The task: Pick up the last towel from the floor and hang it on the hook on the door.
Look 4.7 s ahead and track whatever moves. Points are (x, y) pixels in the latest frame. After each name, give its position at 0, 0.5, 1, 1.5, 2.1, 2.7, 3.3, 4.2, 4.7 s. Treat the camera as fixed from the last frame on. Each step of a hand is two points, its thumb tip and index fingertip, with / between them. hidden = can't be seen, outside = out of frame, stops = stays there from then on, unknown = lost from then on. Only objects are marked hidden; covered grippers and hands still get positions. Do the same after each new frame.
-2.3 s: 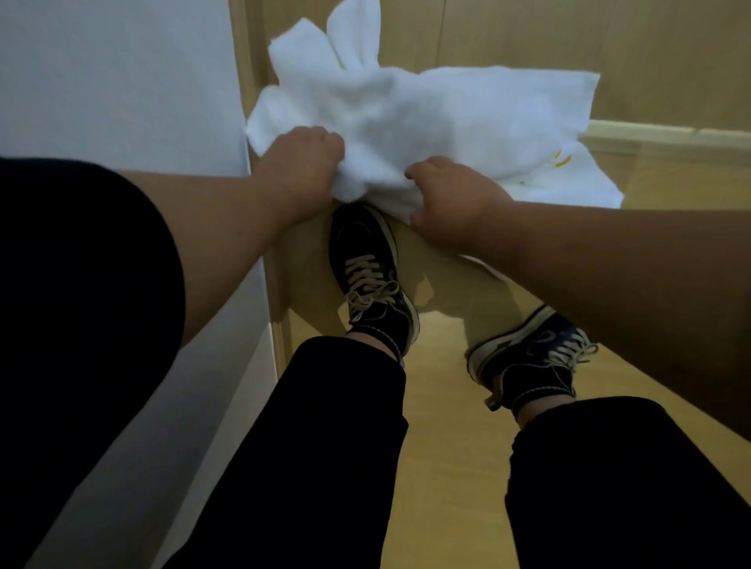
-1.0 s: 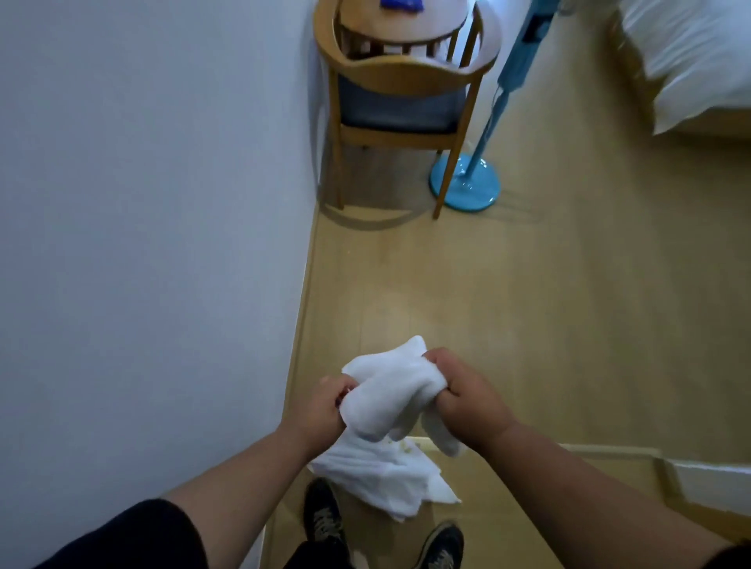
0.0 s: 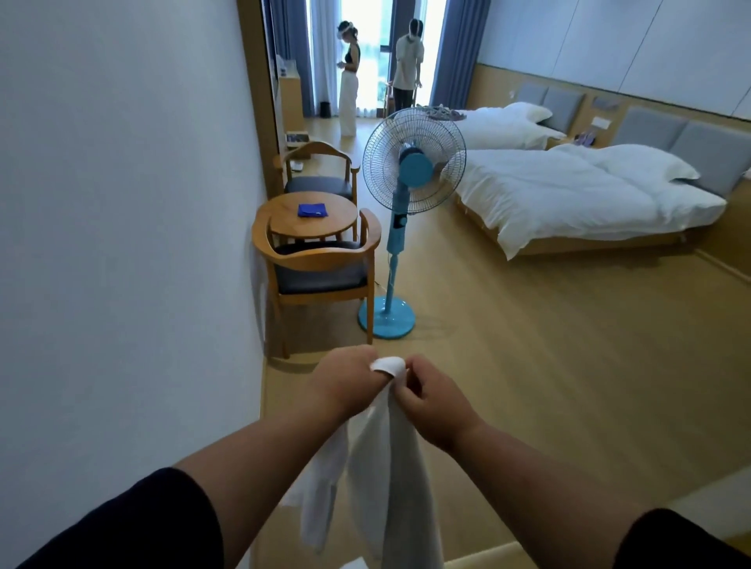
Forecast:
white towel with gold lettering: (378, 463) (347, 449) (382, 441) (394, 474) outside hidden hidden hidden hidden
left hand: (391, 363)/(376, 376) (369, 353)/(357, 385) (370, 373)/(373, 384) (386, 388)/(375, 402) outside unknown
right hand: (391, 384)/(393, 380) (397, 363)/(398, 372) (384, 363)/(378, 364) (412, 385)/(404, 384) (368, 489)/(344, 495) unknown

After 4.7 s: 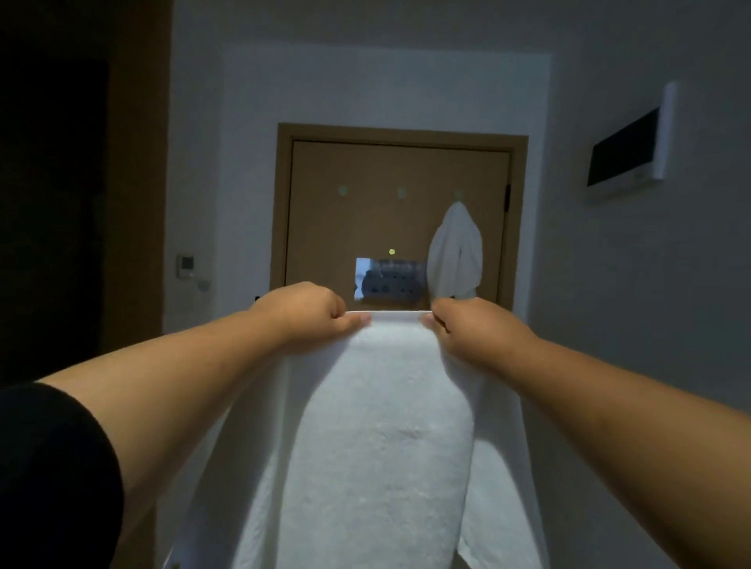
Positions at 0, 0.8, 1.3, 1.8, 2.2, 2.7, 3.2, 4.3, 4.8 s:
white towel with gold lettering: (375, 446) (412, 295) (414, 266) (399, 249) (395, 244) (398, 247) (404, 261) (395, 259) hidden
left hand: (371, 313)/(327, 332) (402, 240)/(377, 249) (407, 223)/(389, 232) (388, 212)/(374, 221) (388, 193)/(377, 193) (389, 200)/(379, 199) (401, 233)/(395, 238) (437, 274)/(441, 262) (497, 309)/(513, 294)
right hand: (424, 314)/(442, 330) (430, 238)/(436, 244) (432, 222)/(437, 229) (411, 212)/(416, 219) (408, 193)/(416, 192) (411, 198)/(416, 200) (414, 241)/(416, 237) (442, 275)/(448, 267) (498, 311)/(519, 298)

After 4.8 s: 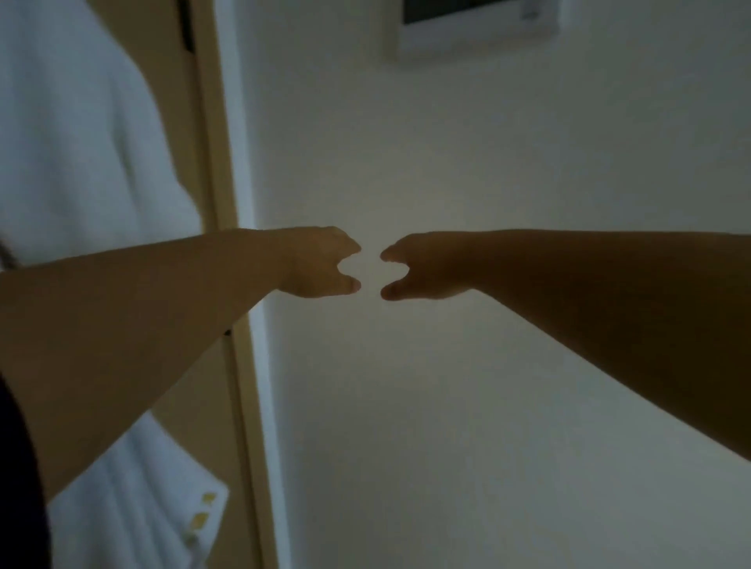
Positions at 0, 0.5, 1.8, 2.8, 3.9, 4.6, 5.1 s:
left hand: (364, 282)/(360, 239) outside unknown
right hand: (378, 287)/(381, 246) outside unknown

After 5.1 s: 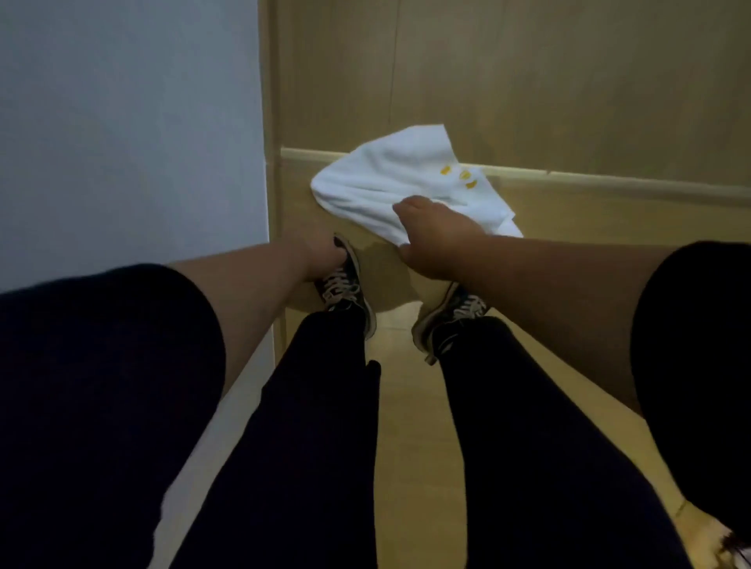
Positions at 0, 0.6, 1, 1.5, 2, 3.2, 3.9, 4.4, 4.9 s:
white towel with gold lettering: (405, 178) (411, 171) (425, 162) (435, 153) outside hidden outside outside outside
left hand: (342, 249)/(335, 249) (333, 191)/(320, 189) (365, 194)/(366, 185) (475, 166)/(471, 166) unknown
right hand: (403, 242)/(402, 216) (384, 203)/(383, 191) (371, 195)/(362, 151) (514, 161)/(500, 147) unknown

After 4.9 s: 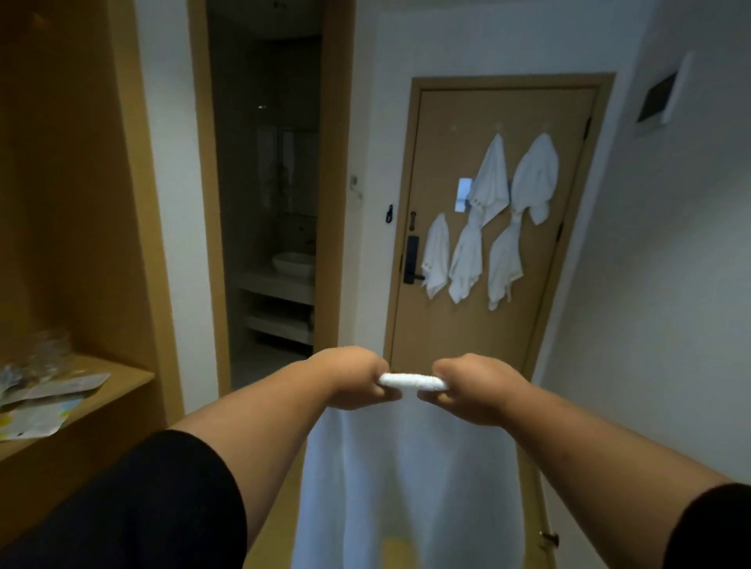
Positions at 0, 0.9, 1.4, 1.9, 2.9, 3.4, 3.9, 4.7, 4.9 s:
white towel with gold lettering: (408, 469) (431, 248) (450, 208) (439, 186) (449, 170) (448, 166) (447, 166) (450, 171) (450, 173)
left hand: (398, 392)/(381, 396) (429, 206)/(417, 212) (445, 175)/(434, 184) (439, 154)/(429, 160) (445, 149)/(437, 155) (444, 138)/(438, 141) (443, 132)/(438, 132) (445, 146)/(443, 138) (444, 147)/(444, 139)
right hand: (419, 391)/(444, 389) (444, 205)/(454, 212) (459, 175)/(467, 181) (451, 155)/(457, 159) (457, 150)/(462, 153) (455, 137)/(460, 140) (454, 132)/(460, 131) (454, 145)/(461, 146) (454, 146)/(461, 149)

